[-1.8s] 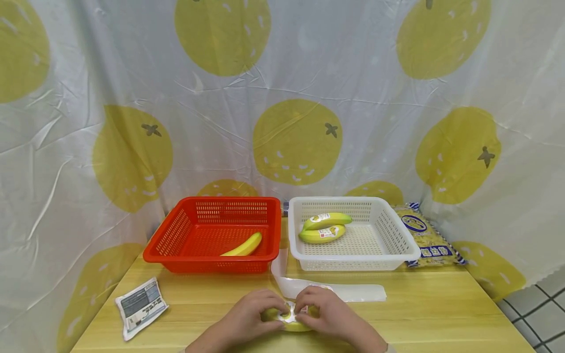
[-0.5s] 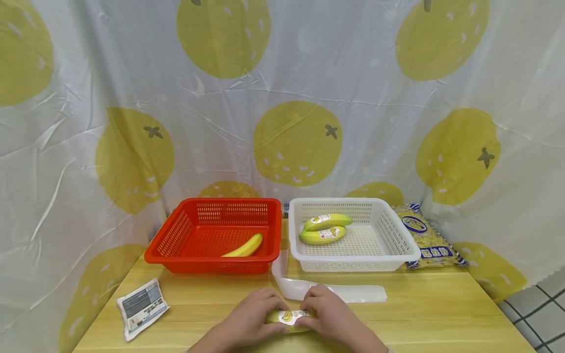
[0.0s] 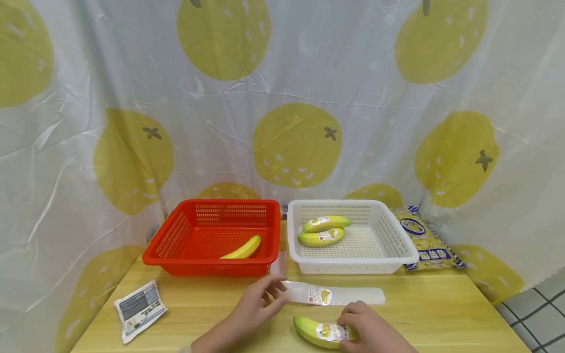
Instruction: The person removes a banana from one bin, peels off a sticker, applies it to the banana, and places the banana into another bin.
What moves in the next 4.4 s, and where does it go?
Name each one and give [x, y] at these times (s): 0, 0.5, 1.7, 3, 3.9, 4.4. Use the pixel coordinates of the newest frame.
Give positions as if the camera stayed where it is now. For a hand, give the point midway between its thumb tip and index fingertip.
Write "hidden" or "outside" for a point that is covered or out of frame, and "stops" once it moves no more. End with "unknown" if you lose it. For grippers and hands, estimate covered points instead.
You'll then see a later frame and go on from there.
yellow banana with sticker: [323, 334] [344, 339] [320, 230] [318, 243] [322, 247] [327, 248]
left hand: [283, 291] [295, 259] [295, 261] [296, 261] [295, 259] [281, 251]
right hand: [332, 338] [352, 350] [329, 232] [326, 247] [328, 251] [297, 240]

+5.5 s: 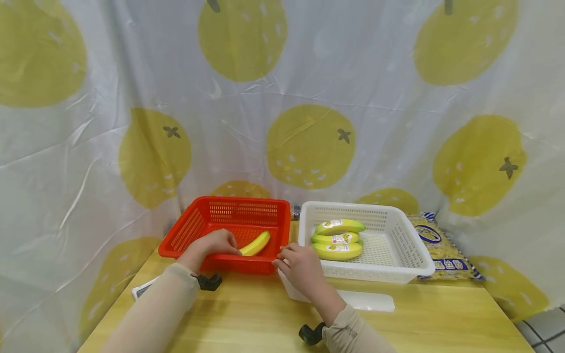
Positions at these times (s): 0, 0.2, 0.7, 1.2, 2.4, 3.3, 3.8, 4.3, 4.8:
yellow banana: [253, 247] [252, 248] [253, 246] [256, 245] [249, 237] [286, 287] [304, 334] [303, 331] [300, 328]
white sticker backing strip: [324, 296] [324, 296] [324, 296] [324, 296] [324, 296] [324, 296] [324, 296] [317, 298] [305, 295]
printed fruit sticker: [327, 296] [327, 296] [327, 296] [327, 296] [327, 296] [327, 296] [327, 296] [323, 299] [307, 296]
left hand: [231, 255] [226, 257] [228, 256] [232, 256] [234, 242] [254, 288] [273, 324] [274, 322] [291, 294]
right hand: [270, 262] [269, 261] [269, 261] [269, 261] [269, 261] [327, 281] [322, 297] [317, 294] [301, 291]

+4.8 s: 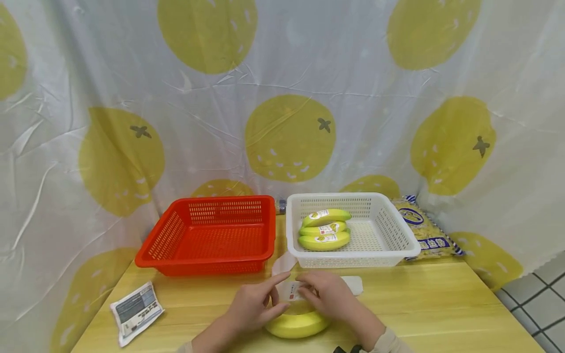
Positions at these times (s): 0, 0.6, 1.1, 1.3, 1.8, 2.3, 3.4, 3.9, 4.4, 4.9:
white sticker backing strip: [298, 290] [290, 288] [291, 288] [290, 287] [290, 287] [290, 288] [288, 286] [286, 286] [289, 282] [293, 280]
printed fruit sticker: [299, 291] [293, 290] [290, 286] [289, 282] [288, 280] [289, 282] [286, 279] [281, 276] [278, 270] [275, 272]
left hand: [283, 291] [272, 282] [283, 293] [284, 297] [283, 294] [284, 300] [278, 294] [271, 289] [266, 282] [259, 278]
right hand: [292, 287] [299, 291] [289, 294] [284, 298] [286, 295] [284, 298] [284, 295] [288, 291] [292, 285] [297, 282]

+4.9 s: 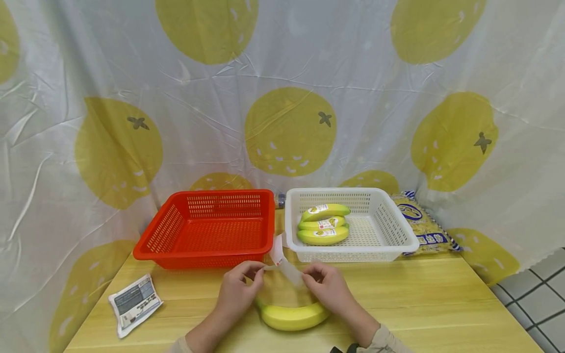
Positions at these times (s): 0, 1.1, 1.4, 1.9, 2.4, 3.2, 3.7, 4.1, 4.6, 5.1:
yellow banana: [293, 318] [293, 318] [293, 318] [293, 318] [294, 318] [293, 315] [292, 314] [290, 313] [310, 312] [327, 318]
white sticker backing strip: [292, 275] [287, 289] [287, 289] [287, 289] [287, 289] [287, 289] [287, 289] [287, 289] [296, 288] [299, 282]
printed fruit sticker: [274, 267] [289, 283] [290, 303] [295, 316] [296, 318] [295, 311] [293, 311] [295, 310] [318, 313] [338, 321]
left hand: [258, 272] [269, 288] [274, 292] [281, 316] [282, 317] [285, 315] [286, 313] [284, 314] [286, 285] [294, 250]
right hand: [296, 277] [292, 280] [292, 297] [297, 313] [297, 316] [289, 315] [293, 312] [287, 315] [320, 317] [342, 321]

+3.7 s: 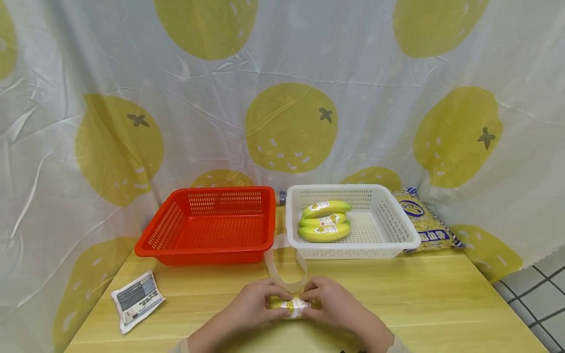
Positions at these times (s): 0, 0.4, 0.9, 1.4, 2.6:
yellow banana: [292, 311] [291, 310] [310, 309] [327, 315] [322, 241]
white sticker backing strip: [290, 286] [290, 286] [296, 285] [299, 279] [299, 274]
printed fruit sticker: [294, 308] [295, 307] [318, 310] [339, 318] [328, 242]
left hand: [287, 309] [285, 311] [287, 282] [294, 247] [295, 250]
right hand: [294, 309] [288, 312] [320, 314] [342, 318] [330, 243]

